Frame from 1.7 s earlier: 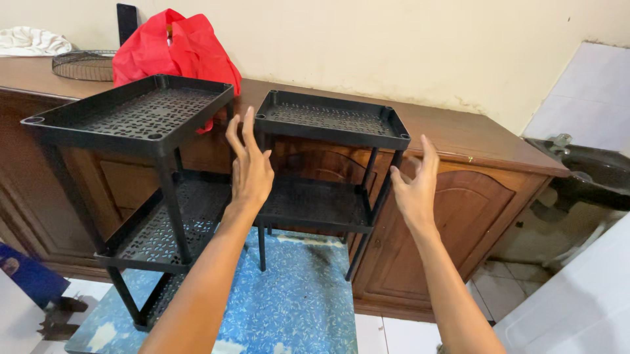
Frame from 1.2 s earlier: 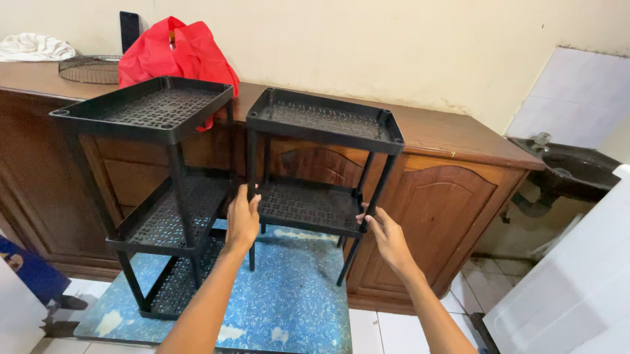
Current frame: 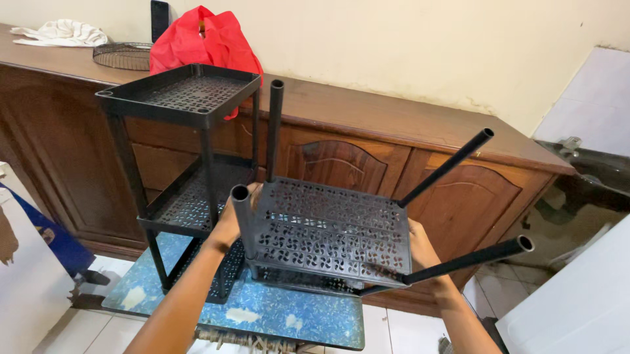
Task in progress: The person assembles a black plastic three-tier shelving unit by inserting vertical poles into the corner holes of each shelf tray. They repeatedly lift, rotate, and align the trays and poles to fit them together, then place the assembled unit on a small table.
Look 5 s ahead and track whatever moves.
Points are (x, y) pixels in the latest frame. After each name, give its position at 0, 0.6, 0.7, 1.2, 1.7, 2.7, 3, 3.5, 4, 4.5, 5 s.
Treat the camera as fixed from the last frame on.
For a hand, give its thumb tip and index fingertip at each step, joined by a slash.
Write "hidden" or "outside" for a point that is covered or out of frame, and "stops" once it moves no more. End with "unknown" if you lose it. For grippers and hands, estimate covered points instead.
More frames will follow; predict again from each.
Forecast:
black two-tray rack with protruding poles: (333, 234) (324, 224) (325, 221) (325, 219) (319, 224) (323, 214) (322, 211) (321, 211) (323, 213) (328, 213) (331, 215)
left hand: (263, 193)/(268, 191) (264, 211)/(272, 212) (268, 219)/(274, 222) (263, 206)/(271, 209) (256, 197)/(267, 205) (269, 134)/(276, 157) (260, 133)/(264, 164) (257, 124)/(267, 154) (257, 118)/(262, 153) (342, 180)/(343, 174) (375, 223)/(368, 207)
right hand: (394, 227)/(386, 223) (374, 231)/(377, 235) (376, 230)/(378, 232) (379, 217)/(374, 211) (380, 206)/(378, 203) (424, 142)/(416, 176) (426, 141)/(422, 172) (422, 144)/(419, 173) (426, 148)/(424, 176) (427, 148)/(423, 174) (422, 188)/(404, 202)

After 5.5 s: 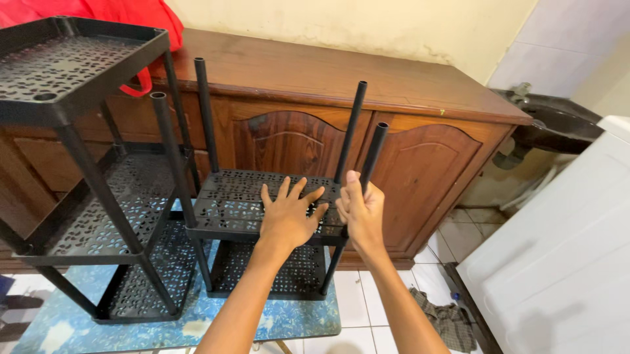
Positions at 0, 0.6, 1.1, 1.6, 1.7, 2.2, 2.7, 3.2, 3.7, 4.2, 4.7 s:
right hand: (353, 175)/(354, 200) (360, 158)/(352, 172) (377, 111)/(370, 155) (371, 113)/(367, 140) (372, 111)/(363, 137) (365, 105)/(377, 137) (371, 138)/(355, 138) (367, 129)/(362, 160) (352, 171)/(348, 197) (349, 195)/(340, 206) (338, 199)/(336, 214)

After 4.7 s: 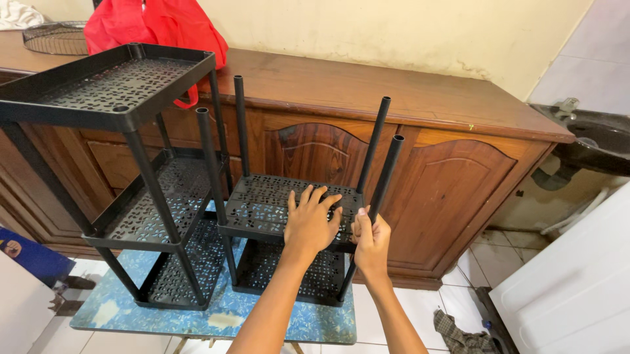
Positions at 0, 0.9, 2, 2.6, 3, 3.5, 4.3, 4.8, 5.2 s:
left hand: (340, 210)/(338, 196) (340, 209)/(337, 195) (339, 207)/(335, 194) (310, 214)/(314, 200) (225, 149)/(197, 121) (235, 126)/(242, 138) (232, 109)/(233, 155) (223, 104)/(246, 141) (234, 104)/(245, 149)
right hand: (363, 211)/(360, 225) (404, 130)/(391, 169) (397, 122)/(401, 152) (385, 164)/(379, 187) (384, 179)/(374, 198) (339, 187)/(338, 178) (302, 205)/(309, 186) stops

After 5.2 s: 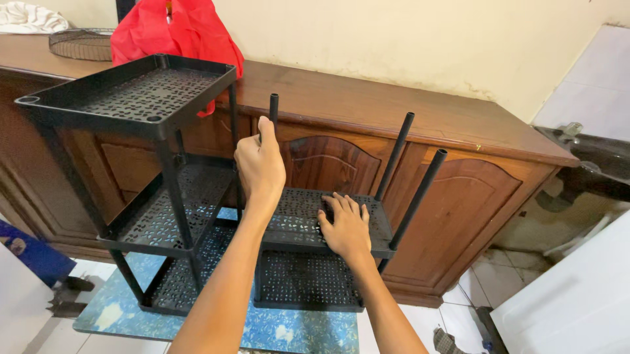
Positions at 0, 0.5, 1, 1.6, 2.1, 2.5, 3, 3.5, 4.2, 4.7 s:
left hand: (264, 117)/(270, 160) (258, 119)/(267, 157) (266, 120)/(277, 156) (263, 115)/(272, 150) (314, 58)/(286, 64) (310, 107)/(279, 110) (259, 138)/(279, 155) (249, 143)/(265, 181) (270, 156)/(271, 164) (309, 185)/(301, 172)
right hand: (321, 213)/(327, 198) (321, 213)/(327, 198) (322, 213)/(329, 197) (323, 212)/(329, 198) (325, 213)/(330, 198) (324, 213)/(330, 198) (325, 212)/(332, 200) (326, 214)/(332, 201) (326, 231)/(321, 218) (444, 160)/(442, 148)

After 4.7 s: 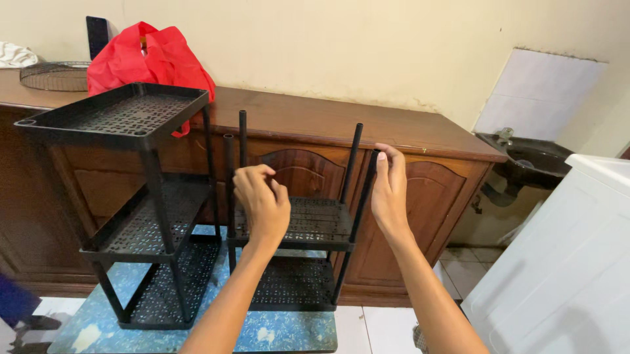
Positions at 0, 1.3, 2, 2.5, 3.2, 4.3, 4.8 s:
left hand: (276, 186)/(267, 175) (311, 221)/(306, 205) (311, 221)/(304, 203) (309, 220)/(303, 203) (306, 227)/(305, 209) (273, 213)/(273, 208) (247, 180)/(276, 189)
right hand: (383, 156)/(382, 146) (384, 60)/(377, 78) (355, 89)/(361, 85) (328, 122)/(342, 122) (355, 155)/(350, 160) (351, 226)/(348, 216) (323, 243)/(329, 217)

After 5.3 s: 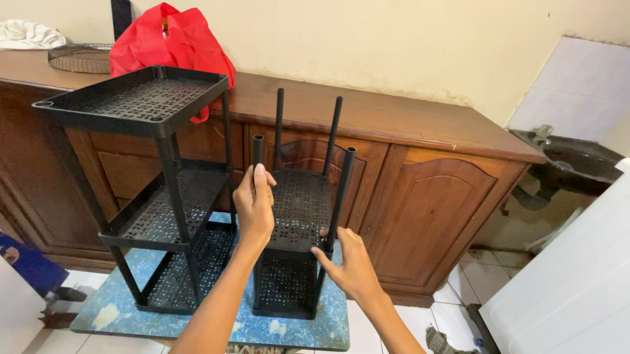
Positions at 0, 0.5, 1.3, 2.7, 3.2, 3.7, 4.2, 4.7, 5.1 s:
left hand: (258, 169)/(271, 187) (257, 165)/(268, 176) (309, 212)/(308, 189) (298, 217)/(297, 205) (344, 117)/(343, 131) (386, 117)/(358, 127) (391, 73)/(367, 101) (331, 98)/(340, 117) (297, 208)/(292, 197)
right hand: (314, 251)/(325, 234) (339, 201)/(327, 193) (343, 139)/(334, 170) (319, 211)/(315, 219) (311, 268)/(327, 232) (309, 281)/(305, 276) stops

